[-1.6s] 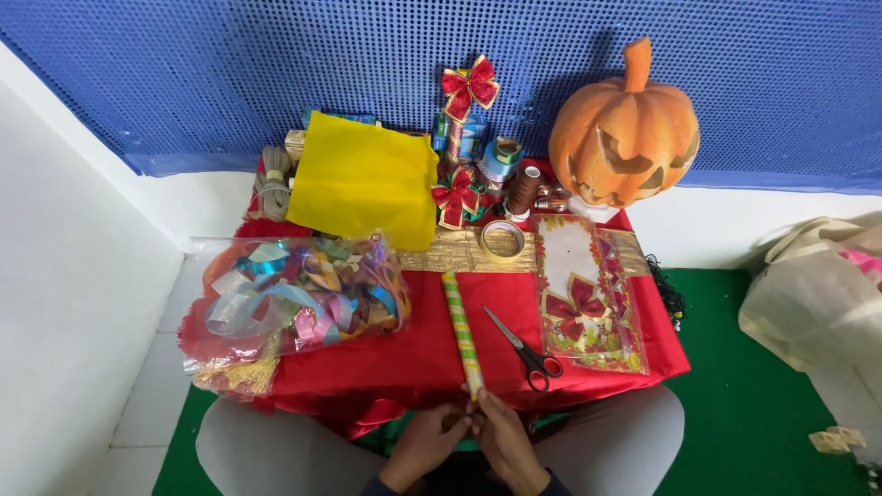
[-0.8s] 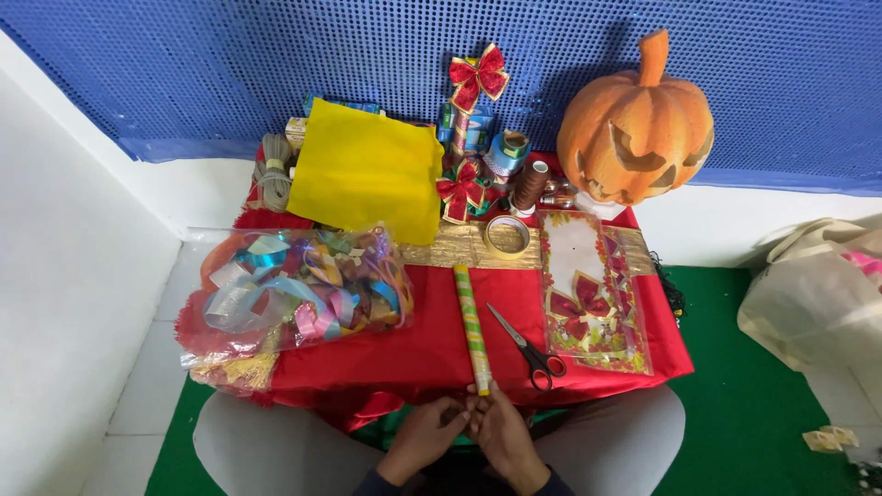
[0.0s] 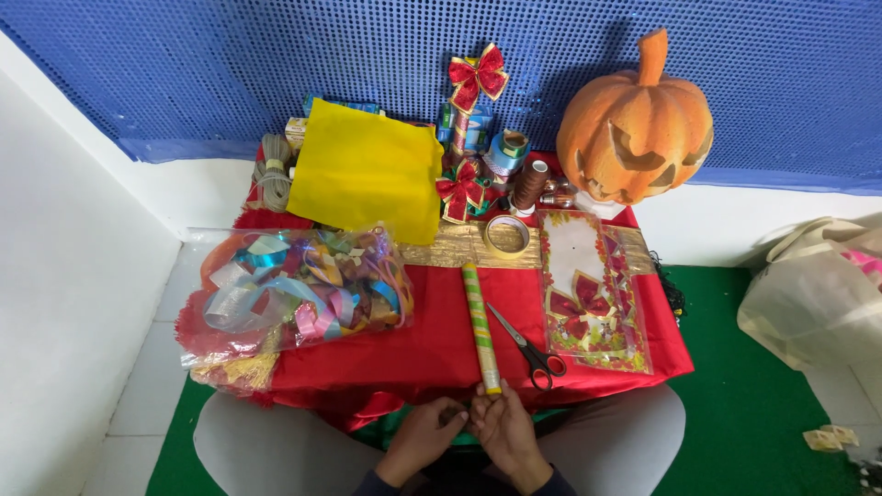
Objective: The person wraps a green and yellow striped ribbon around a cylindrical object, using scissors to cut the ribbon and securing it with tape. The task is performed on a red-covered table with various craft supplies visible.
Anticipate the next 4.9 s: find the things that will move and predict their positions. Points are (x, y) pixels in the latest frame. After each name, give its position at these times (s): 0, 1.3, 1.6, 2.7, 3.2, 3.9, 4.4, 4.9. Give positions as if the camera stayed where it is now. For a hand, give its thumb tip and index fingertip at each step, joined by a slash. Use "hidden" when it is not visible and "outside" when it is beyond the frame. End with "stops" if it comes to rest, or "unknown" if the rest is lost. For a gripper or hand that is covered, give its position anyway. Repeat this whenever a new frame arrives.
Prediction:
green and yellow striped tube: (481, 328) (452, 345) (452, 345) (452, 346) (443, 360) (432, 377) stops
left hand: (467, 411)/(468, 418) (458, 406)/(464, 410) (452, 396)/(466, 399) (460, 381)/(469, 374) (468, 390)/(469, 391) (472, 396)/(465, 389) stops
right hand: (502, 379)/(478, 390) (461, 408)/(470, 408) (464, 411)/(469, 408) (487, 409)/(480, 399) (493, 417)/(481, 406) (483, 396)/(482, 383) (485, 391)/(482, 385) (490, 388)/(486, 389)

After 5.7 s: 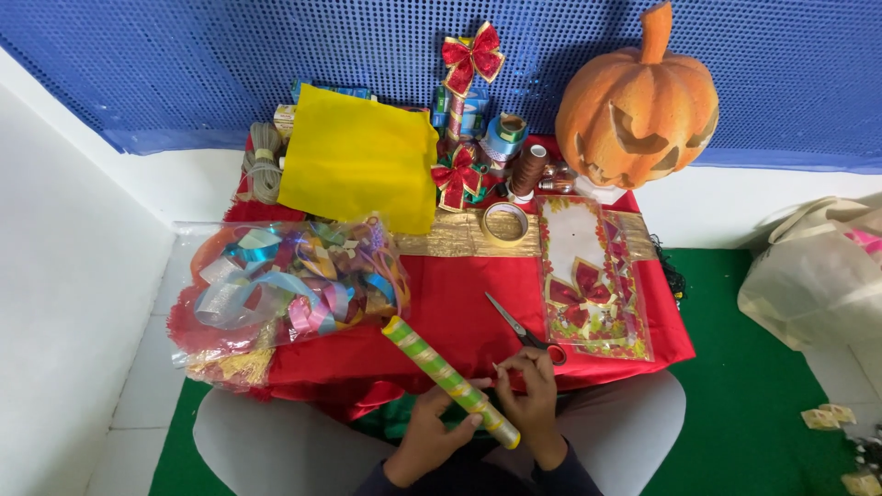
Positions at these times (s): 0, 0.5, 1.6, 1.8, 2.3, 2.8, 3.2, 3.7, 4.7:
green and yellow striped tube: (449, 382) (452, 383) (443, 381) (444, 381) (444, 381) (443, 380) (435, 375) (425, 370) (417, 373)
black-handled scissors: (528, 339) (528, 339) (528, 339) (528, 339) (528, 339) (528, 339) (531, 342) (532, 340) (498, 424)
left hand: (482, 410)/(486, 383) (484, 411)/(488, 382) (469, 403)/(479, 396) (470, 404)/(479, 392) (474, 404)/(482, 392) (474, 403)/(482, 385) (464, 398)/(473, 387) (447, 392)/(460, 382) (438, 395)/(452, 385)
right hand: (502, 366)/(502, 366) (498, 374)/(496, 373) (489, 382)/(485, 384) (491, 379)/(492, 385) (493, 377)/(496, 385) (489, 377)/(492, 371) (527, 354)/(536, 339) (539, 368)/(554, 339) (504, 474)/(496, 442)

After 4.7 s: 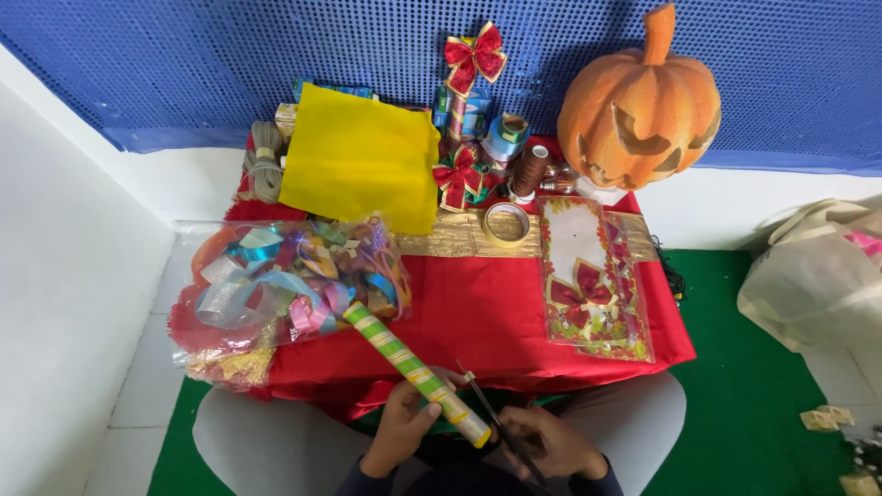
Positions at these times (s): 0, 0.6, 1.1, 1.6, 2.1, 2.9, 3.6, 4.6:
green and yellow striped tube: (418, 373) (419, 373) (419, 372) (418, 372) (416, 368) (433, 373) (453, 387) (431, 370)
black-handled scissors: (499, 424) (500, 421) (500, 419) (500, 417) (540, 346) (563, 340) stops
left hand: (439, 395)/(453, 386) (443, 395)/(455, 386) (444, 392)/(456, 382) (443, 393)/(455, 383) (441, 389)/(452, 379) (454, 398)/(465, 389) (475, 415)/(484, 404) (472, 392)/(471, 379)
right hand: (505, 475)/(497, 443) (505, 458)/(492, 439) (508, 454)/(492, 435) (506, 455)/(493, 434) (546, 379)/(553, 343) (573, 363)/(579, 341) (500, 397)/(489, 388) (496, 390)/(492, 392)

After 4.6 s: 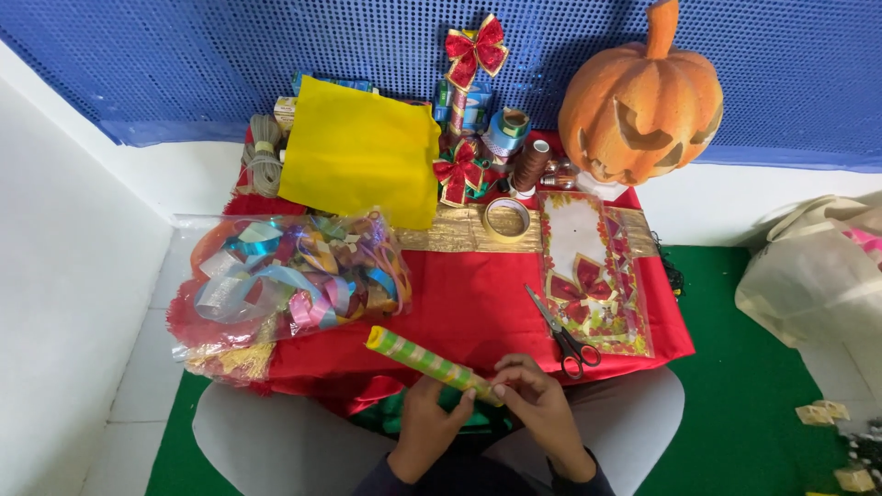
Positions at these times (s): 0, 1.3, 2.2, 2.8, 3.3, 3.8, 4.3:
green and yellow striped tube: (431, 365) (429, 368) (436, 371) (436, 348) (460, 333) (478, 325) (502, 310)
left hand: (472, 387)/(471, 374) (476, 391)/(475, 376) (476, 395)/(476, 376) (466, 378)/(444, 388) (440, 360)/(431, 334) (448, 363)/(438, 336) (466, 371)/(462, 352)
right hand: (496, 385)/(493, 387) (486, 385)/(485, 384) (489, 375)/(483, 379) (485, 400)/(469, 389) (501, 393)/(483, 385) (511, 390)/(491, 390) (513, 372)/(492, 371)

